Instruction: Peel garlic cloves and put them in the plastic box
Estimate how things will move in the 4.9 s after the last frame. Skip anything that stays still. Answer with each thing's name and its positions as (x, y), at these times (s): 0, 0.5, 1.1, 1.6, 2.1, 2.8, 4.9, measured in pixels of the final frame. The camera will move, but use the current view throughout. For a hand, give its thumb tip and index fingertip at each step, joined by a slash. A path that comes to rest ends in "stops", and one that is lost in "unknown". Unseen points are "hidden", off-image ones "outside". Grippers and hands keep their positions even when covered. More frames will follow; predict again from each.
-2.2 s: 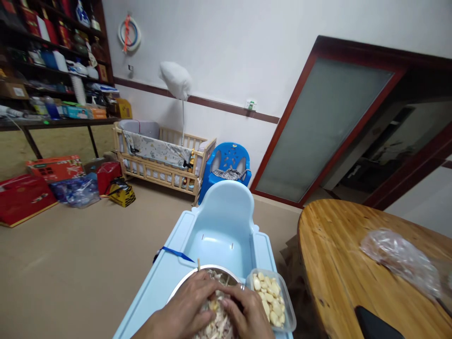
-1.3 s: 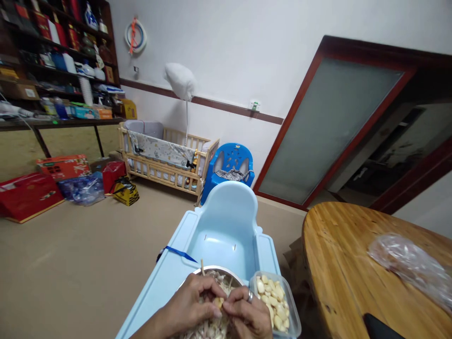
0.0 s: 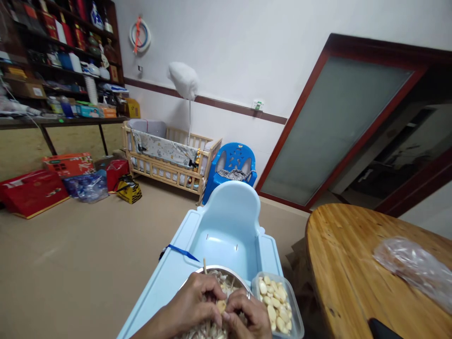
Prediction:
yellowish garlic clove: (221, 306) (220, 299) (220, 292) (221, 294) (220, 292) (222, 300) (230, 296)
left hand: (224, 324)/(225, 306) (219, 306)/(226, 295) (219, 300)/(223, 285) (220, 301)/(221, 292) (217, 298)/(221, 290) (217, 306)/(217, 294) (216, 295)/(219, 302)
right hand: (227, 312)/(226, 320) (227, 319)/(225, 328) (229, 307)/(222, 310) (228, 307)/(218, 301) (228, 305)/(219, 298) (227, 310)/(221, 292) (227, 299)/(230, 301)

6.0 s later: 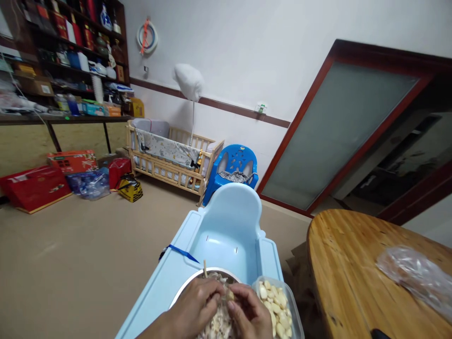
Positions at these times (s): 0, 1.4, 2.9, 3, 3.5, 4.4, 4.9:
yellowish garlic clove: (230, 296) (224, 295) (244, 295) (241, 294) (233, 299) (238, 292) (247, 289)
left hand: (217, 296)/(228, 299) (213, 294)/(214, 305) (211, 298)/(223, 304) (213, 299)/(227, 304) (225, 302)/(229, 312) (218, 295)/(223, 305) (216, 304)/(217, 312)
right hand: (231, 300)/(229, 290) (225, 305)/(222, 294) (242, 290)/(235, 283) (243, 289)/(234, 279) (234, 298)/(231, 289) (240, 291)/(232, 285) (249, 283)/(242, 289)

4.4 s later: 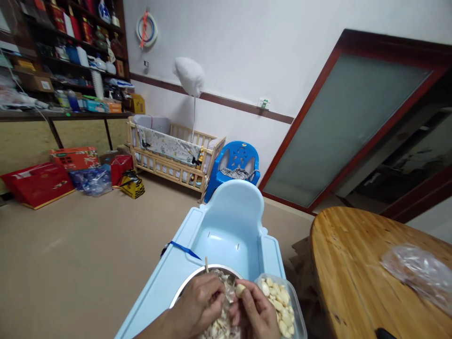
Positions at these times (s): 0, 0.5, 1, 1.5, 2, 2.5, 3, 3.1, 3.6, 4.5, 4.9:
yellowish garlic clove: (240, 290) (249, 287) (239, 291) hidden hidden hidden hidden hidden hidden hidden hidden
white garlic bulb: hidden hidden hidden hidden hidden outside outside outside outside outside (228, 325)
left hand: (220, 293)/(225, 303) (217, 301)/(218, 309) (215, 288)/(231, 289) (214, 282)/(228, 284) (214, 284)/(228, 285) (219, 311)/(231, 318) outside outside outside outside outside/(245, 311)
right hand: (242, 289)/(234, 283) (252, 282)/(244, 286) (237, 295)/(238, 286) (294, 293)/(293, 287) (295, 288)/(292, 281) (247, 305)/(240, 304) outside outside outside outside (230, 329)/(231, 332)

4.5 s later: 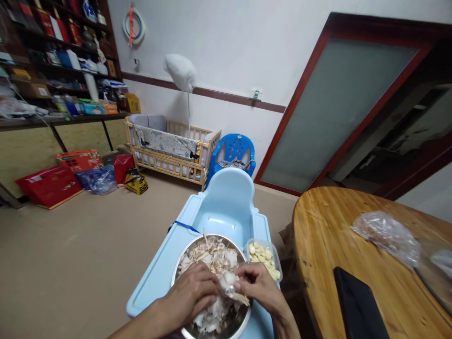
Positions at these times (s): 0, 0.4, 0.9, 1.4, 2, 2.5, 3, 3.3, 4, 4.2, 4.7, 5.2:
white garlic bulb: (228, 282) (221, 267) (219, 261) (218, 258) (221, 254) (223, 253) (222, 255) (219, 255) (213, 255) (217, 259) stops
left hand: (217, 295)/(221, 301) (219, 274)/(232, 255) (214, 263)/(227, 248) (210, 260)/(226, 247) (217, 248)/(224, 252) (219, 248)/(226, 253) (219, 249)/(228, 250) (215, 244)/(223, 248) (209, 244)/(218, 246) (214, 252)/(222, 252) (213, 251)/(222, 246) (214, 248)/(228, 247)
right hand: (232, 284)/(231, 284) (222, 268)/(223, 270) (218, 261)/(216, 262) (220, 261)/(213, 245) (220, 254)/(213, 242) (224, 252)/(215, 247) (228, 243)/(223, 256) (228, 244)/(221, 248) (222, 256)/(218, 248) (228, 251)/(223, 245) (231, 245)/(231, 243) (231, 246)/(231, 241)

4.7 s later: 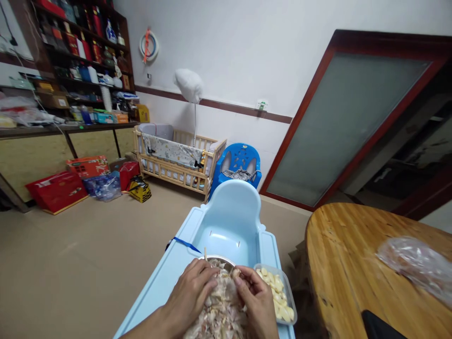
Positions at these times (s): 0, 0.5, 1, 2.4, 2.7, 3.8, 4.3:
left hand: (213, 279)/(224, 273) (215, 276)/(231, 276) (229, 272)/(235, 279) (228, 270)/(230, 279) (230, 273)/(235, 279) (219, 267)/(223, 277) (218, 278)/(231, 279)

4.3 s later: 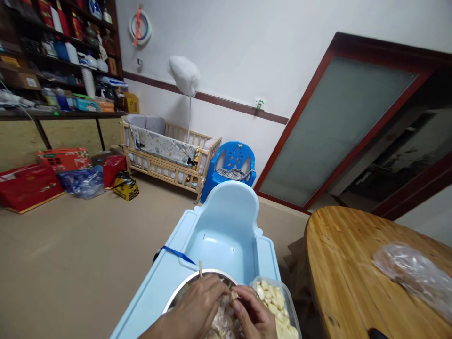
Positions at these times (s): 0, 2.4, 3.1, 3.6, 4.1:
pinkish garlic clove: (234, 296) (227, 310) (228, 307) (228, 310) (223, 291)
left hand: (216, 300)/(231, 300) (220, 307)/(229, 313) (220, 307)/(230, 314) (220, 311)/(230, 316) (219, 297)/(225, 296)
right hand: (236, 300)/(232, 290) (230, 310)/(229, 321) (235, 306)/(230, 313) (238, 307)/(230, 328) (238, 324)/(231, 333)

